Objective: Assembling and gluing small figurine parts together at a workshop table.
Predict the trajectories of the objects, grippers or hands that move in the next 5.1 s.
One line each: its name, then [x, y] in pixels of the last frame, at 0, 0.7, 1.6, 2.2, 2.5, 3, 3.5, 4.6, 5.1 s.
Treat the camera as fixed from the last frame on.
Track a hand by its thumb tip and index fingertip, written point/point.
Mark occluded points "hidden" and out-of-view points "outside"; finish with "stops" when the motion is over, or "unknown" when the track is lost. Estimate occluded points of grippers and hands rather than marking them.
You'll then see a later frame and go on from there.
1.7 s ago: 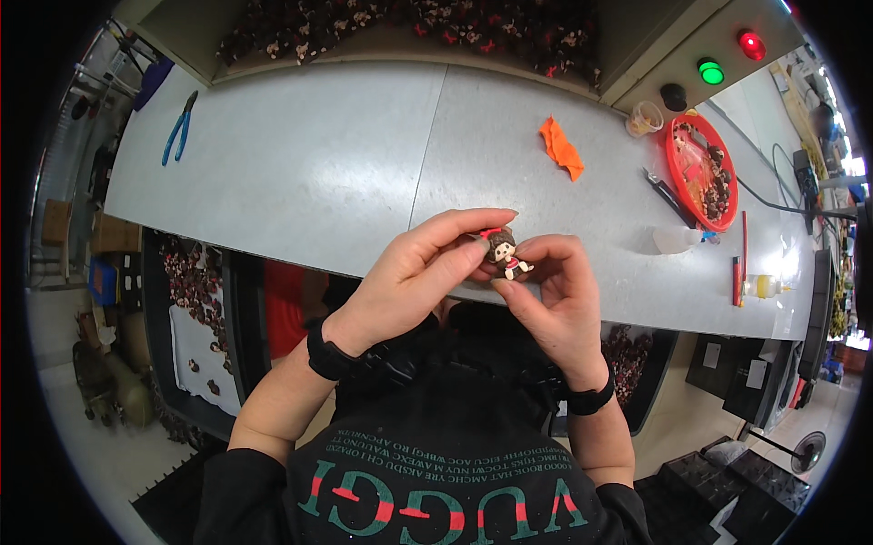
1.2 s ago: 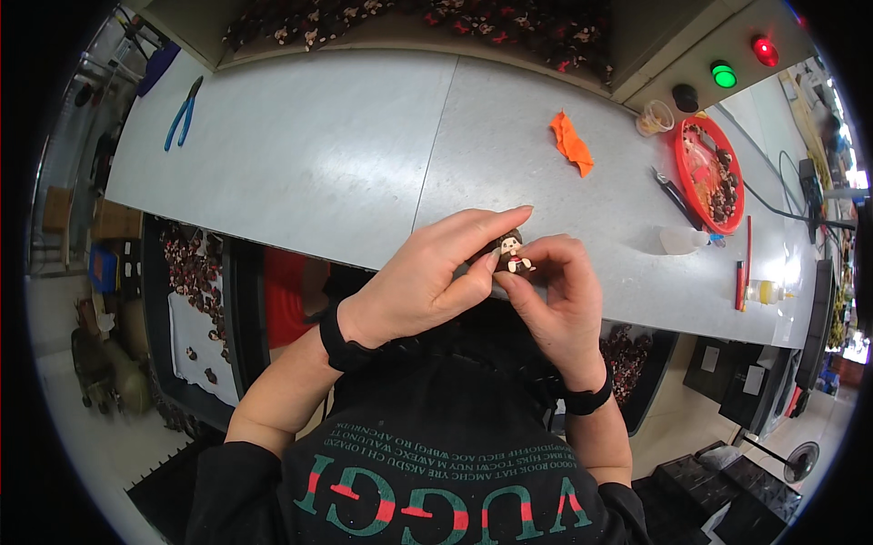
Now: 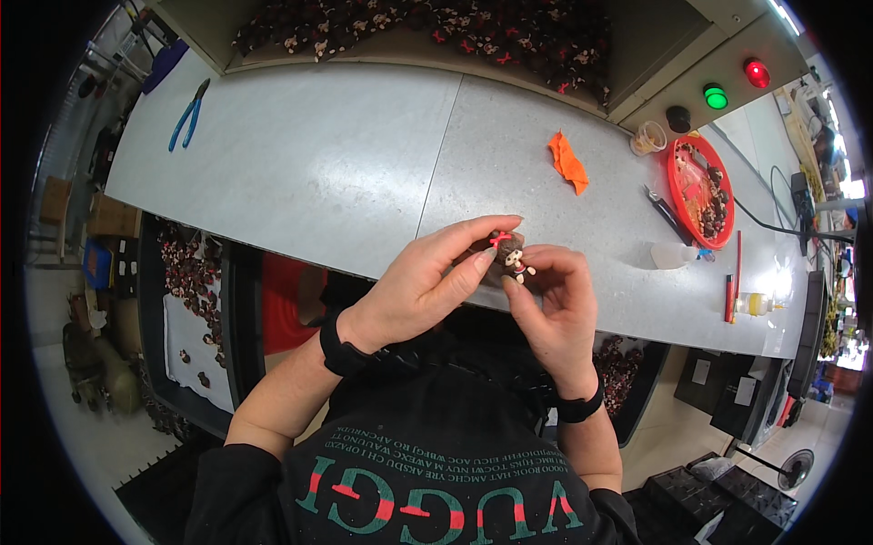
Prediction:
glue bottle with blue tip: [672, 255] [672, 255] [672, 255] [672, 255] [672, 255] [672, 255] [672, 255] [675, 259] [615, 313]
left hand: [483, 257]/[512, 220] [487, 239]/[511, 233] [494, 238]/[506, 254] [498, 237]/[512, 249] [507, 243]/[516, 246] [531, 284]/[516, 255] [532, 280]/[507, 264] [521, 304]/[538, 244] [521, 311]/[538, 254]
right hand: [505, 286]/[528, 258] [497, 294]/[526, 255] [491, 303]/[522, 263] [490, 289]/[522, 259] [491, 284]/[526, 259] [496, 278]/[534, 249] [496, 273]/[530, 253] [662, 265]/[670, 250] [584, 336]/[616, 300]

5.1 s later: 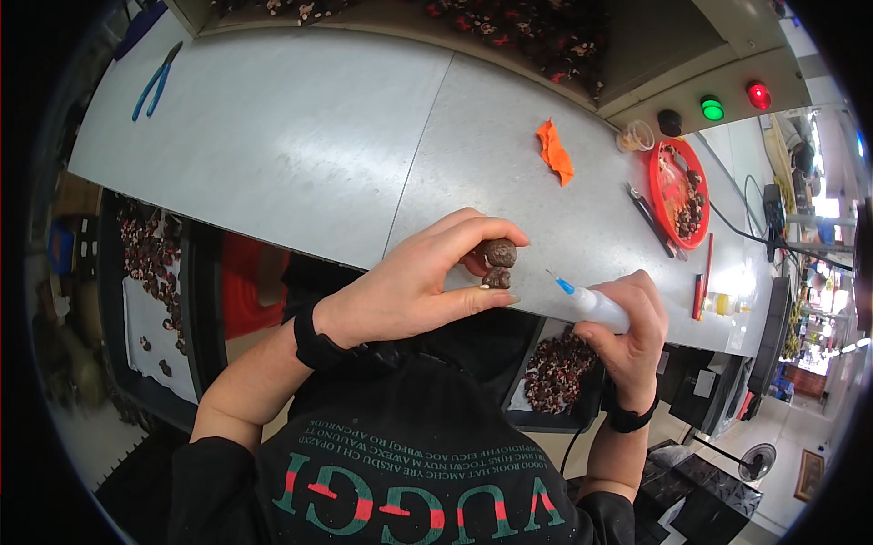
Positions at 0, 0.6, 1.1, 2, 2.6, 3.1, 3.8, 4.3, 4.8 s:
brown monkey figurine with red bow: [498, 263] [498, 267] [498, 265] [499, 259] [510, 242] [517, 245] [517, 241] [517, 247] [509, 240]
glue bottle with blue tip: [597, 308] [575, 305] [575, 303] [653, 250] stops
left hand: [502, 303]/[523, 244] [503, 306]/[526, 249] [502, 303]/[524, 246] [511, 285]/[521, 251] [530, 263]/[522, 241] [533, 261]/[520, 239] [533, 255]/[517, 237] [533, 261]/[518, 240] [529, 251]/[515, 229]
right hand: [563, 329]/[596, 294] [550, 330]/[578, 291] [549, 328]/[579, 291] [619, 299]/[664, 273] [527, 268]/[524, 232] [529, 263]/[527, 231] [531, 260]/[528, 228] [528, 264]/[528, 233] [529, 258]/[524, 226]

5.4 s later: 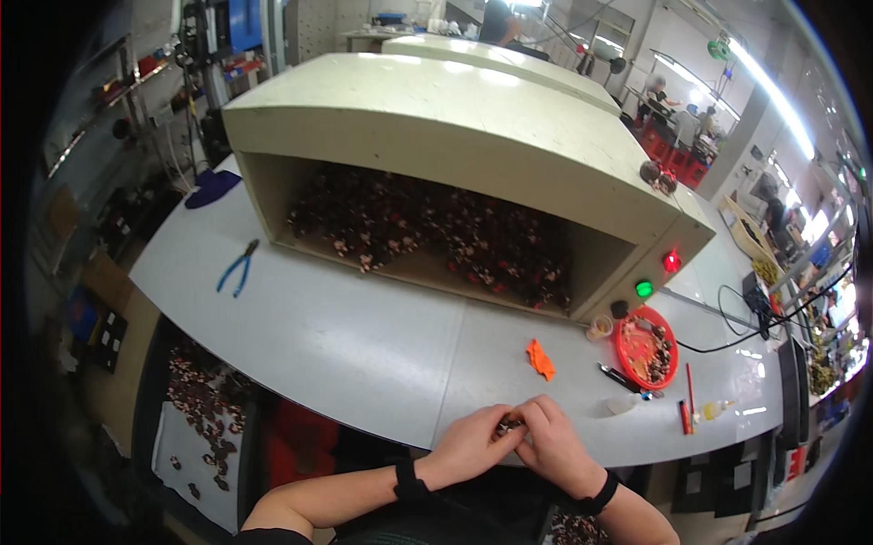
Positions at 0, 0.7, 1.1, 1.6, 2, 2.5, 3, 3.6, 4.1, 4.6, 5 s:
brown monkey figurine with red bow: [509, 424] [490, 423] [491, 425] [499, 424] [505, 428] [503, 427] [510, 427] [511, 431] [504, 430] [507, 439] [505, 443]
left hand: [521, 432]/[515, 414] [506, 432]/[500, 420] [508, 429]/[500, 421] [513, 428]/[505, 420] [520, 435]/[509, 424] [516, 433]/[512, 417] [525, 434]/[516, 419] [523, 436]/[517, 422] [520, 439]/[511, 424] [519, 449]/[515, 430] [519, 451]/[515, 431]
right hand: [516, 436]/[515, 418] [507, 433]/[508, 416] [505, 434]/[508, 416] [511, 435]/[514, 419] [518, 437]/[517, 423] [518, 436]/[516, 419] [522, 438]/[522, 423] [524, 441]/[521, 424] [518, 440]/[519, 425] [517, 451]/[535, 429] [511, 455]/[526, 434]

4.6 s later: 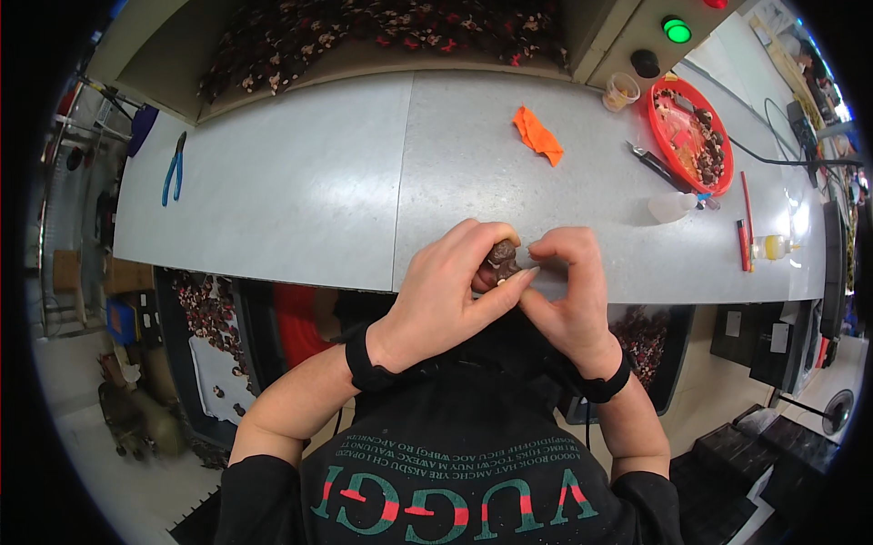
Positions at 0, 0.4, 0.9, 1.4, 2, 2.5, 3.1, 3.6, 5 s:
brown monkey figurine with red bow: [502, 260] [502, 266] [480, 270] [467, 262] [470, 256] [472, 255] [482, 257] [488, 268] [505, 263]
left hand: [522, 277]/[513, 245] [523, 279]/[514, 247] [497, 303]/[502, 255] [469, 286]/[489, 236] [460, 280]/[495, 219] [464, 276]/[493, 212] [484, 293]/[494, 217] [498, 303]/[506, 232] [479, 269]/[510, 228]
right hand: [525, 277]/[540, 243] [516, 283]/[527, 252] [507, 281]/[542, 250] [528, 269]/[554, 252] [536, 262]/[549, 258] [537, 264]/[548, 257] [531, 267]/[530, 254] [509, 276]/[519, 257] [501, 290]/[528, 261]

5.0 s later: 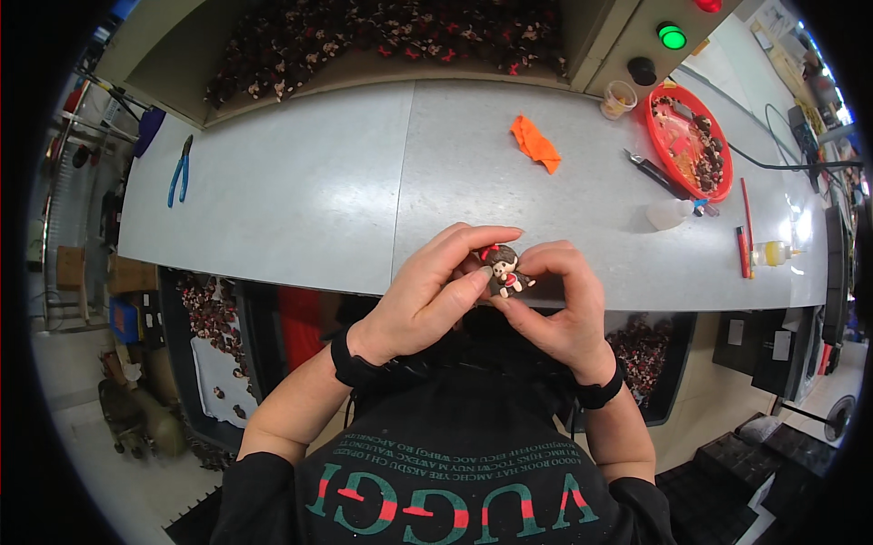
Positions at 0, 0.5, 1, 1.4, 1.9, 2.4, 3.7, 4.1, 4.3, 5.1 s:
left hand: [478, 275]/[509, 234] [483, 287]/[513, 232] [482, 289]/[515, 231] [480, 273]/[505, 228] [483, 267]/[507, 237] [484, 249]/[501, 246] [495, 236]/[502, 248] [403, 154]/[407, 136] [336, 53]/[335, 31] [388, 141]/[403, 123]
right hand: [499, 296]/[526, 268] [503, 300]/[524, 269] [503, 299]/[525, 271] [508, 291]/[530, 265] [509, 290]/[531, 260] [499, 301]/[522, 259] [489, 309]/[516, 258] [624, 368]/[636, 353] [644, 376]/[656, 363] [523, 270]/[532, 237]

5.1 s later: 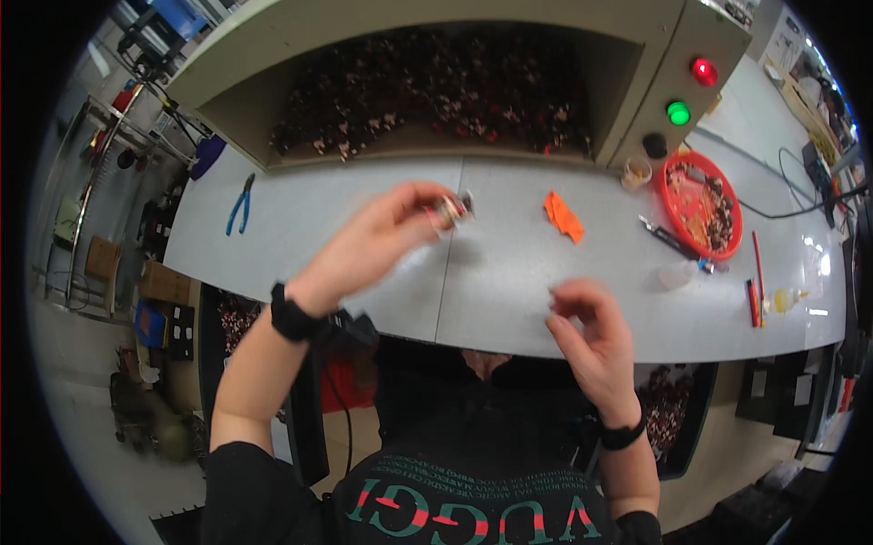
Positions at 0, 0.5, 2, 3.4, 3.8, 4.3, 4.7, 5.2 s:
brown monkey figurine with red bow: [453, 210] [517, 318] [483, 300] [495, 316] [469, 306] [488, 328] [500, 330] [507, 334]
black utility knife: [674, 241] [674, 241] [674, 241] [733, 351] [695, 382] [649, 379] [616, 400] [608, 398]
left hand: [442, 213]/[453, 196] [503, 311]/[519, 295] [479, 297]/[491, 271] [487, 314]/[505, 290] [455, 308]/[478, 273] [474, 323]/[498, 291] [495, 330]/[515, 293] [503, 334]/[517, 297]
right hand: [547, 326]/[556, 299] [515, 344]/[536, 316] [647, 340]/[647, 331] [724, 370]/[728, 356] [703, 413]/[699, 364] [706, 405]/[650, 384] [602, 423]/[581, 414] [584, 407]/[573, 406]

